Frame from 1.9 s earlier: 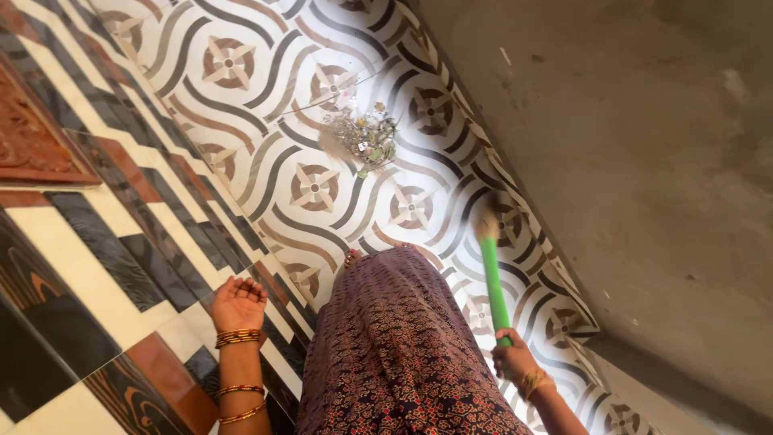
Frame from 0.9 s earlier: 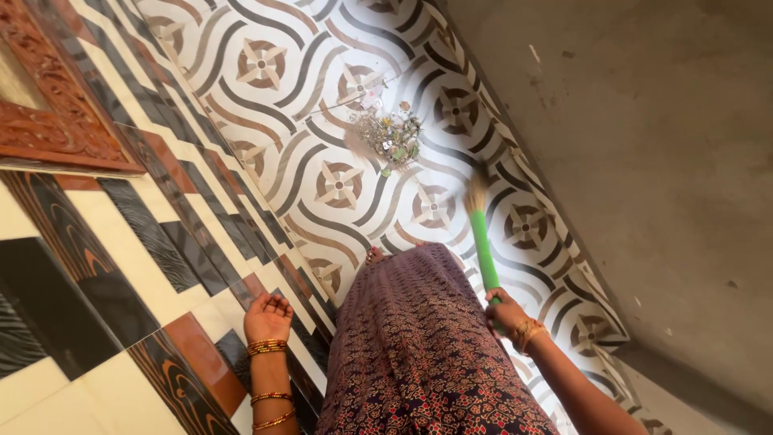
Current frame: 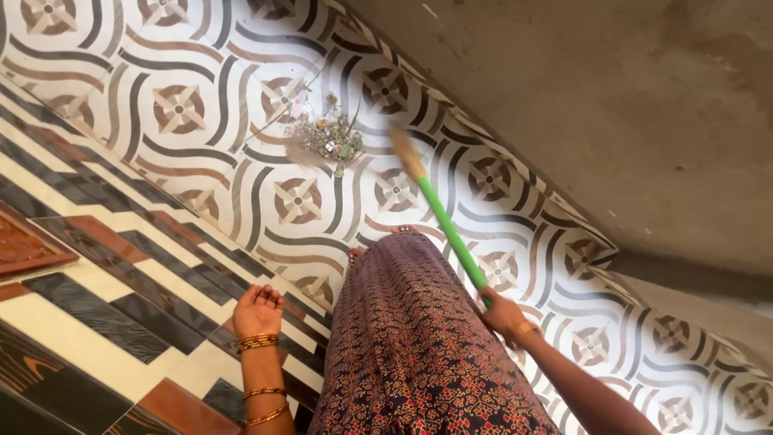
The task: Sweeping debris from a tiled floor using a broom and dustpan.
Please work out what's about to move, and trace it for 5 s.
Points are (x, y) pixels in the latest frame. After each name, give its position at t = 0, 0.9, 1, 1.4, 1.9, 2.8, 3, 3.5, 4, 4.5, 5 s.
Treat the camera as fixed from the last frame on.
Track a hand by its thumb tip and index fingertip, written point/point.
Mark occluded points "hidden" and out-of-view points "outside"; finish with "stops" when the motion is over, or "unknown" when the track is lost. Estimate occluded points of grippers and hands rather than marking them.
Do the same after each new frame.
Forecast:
grass broom with green handle: (440, 214) (432, 184) (420, 181) (459, 186) (437, 212) (470, 280) (482, 311) (422, 221) (550, 298) (473, 308) (411, 249)
left hand: (251, 285)/(256, 288) (212, 344)/(218, 345) (224, 340)/(230, 342) (265, 329)/(270, 331) (376, 349)/(379, 348) (481, 399)/(485, 397) (500, 402)/(505, 399) (551, 401)/(553, 392) (525, 432)/(525, 426) (461, 361)/(465, 361) (439, 256)/(439, 262)
right hand: (487, 314)/(479, 295) (419, 244)/(417, 239) (421, 243)/(418, 240) (500, 265)/(495, 254) (438, 246)/(441, 245) (572, 290)/(555, 284) (571, 276)/(561, 277) (507, 207)/(494, 211) (634, 285)/(617, 284) (557, 327)/(541, 320) (517, 306)/(504, 300)

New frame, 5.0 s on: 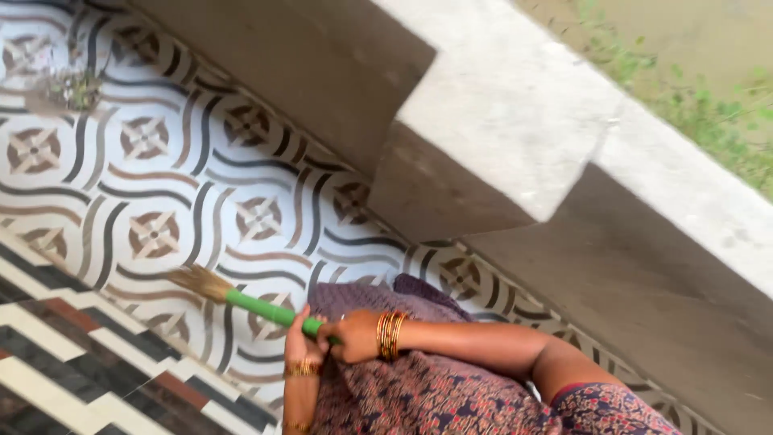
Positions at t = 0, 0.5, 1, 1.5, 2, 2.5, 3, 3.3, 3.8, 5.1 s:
grass broom with green handle: (251, 303) (379, 366) (497, 419) (651, 400) outside outside outside outside outside outside
left hand: (304, 308)/(307, 314) (382, 378)/(391, 382) (511, 415)/(526, 421) outside outside outside outside outside outside unknown
right hand: (334, 355)/(327, 350) (463, 378)/(451, 362) outside outside/(680, 422) outside outside outside outside outside outside

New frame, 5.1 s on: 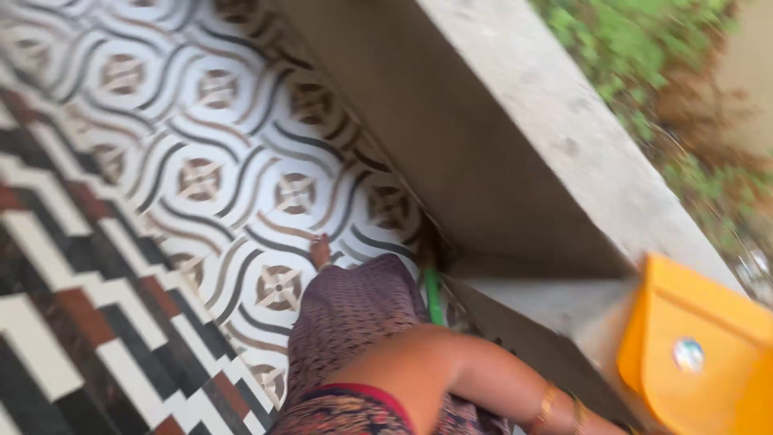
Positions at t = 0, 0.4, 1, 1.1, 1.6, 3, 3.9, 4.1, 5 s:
grass broom with green handle: (431, 290) (386, 263) (253, 155) (214, 126) outside outside outside outside outside
yellow plastic dustpan: hidden (596, 199) outside outside outside outside outside outside outside
right hand: (402, 319)/(403, 320) (362, 297)/(366, 301) (232, 156)/(234, 159) (199, 139)/(200, 141) outside outside outside outside outside

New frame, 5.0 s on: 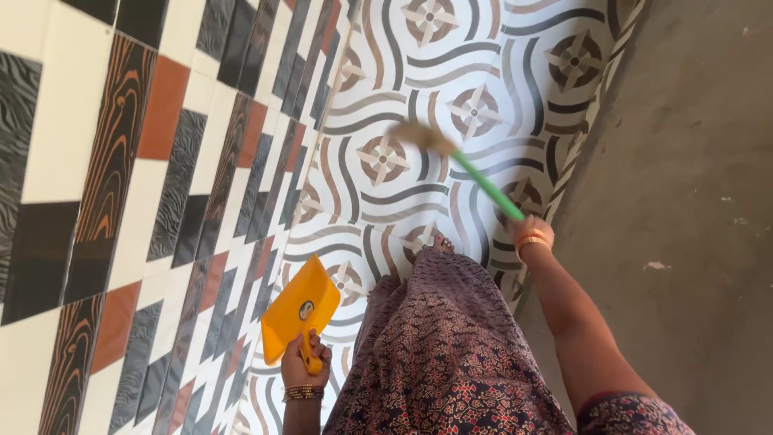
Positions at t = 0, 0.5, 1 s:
grass broom with green handle: (471, 170) (481, 241) (511, 175)
yellow plastic dustpan: (302, 312) (326, 323) (322, 197)
left hand: (298, 333)/(310, 330) (324, 339)/(334, 337) (314, 215)/(324, 221)
right hand: (516, 227)/(507, 222) (562, 279)/(545, 272) (521, 299)/(518, 280)

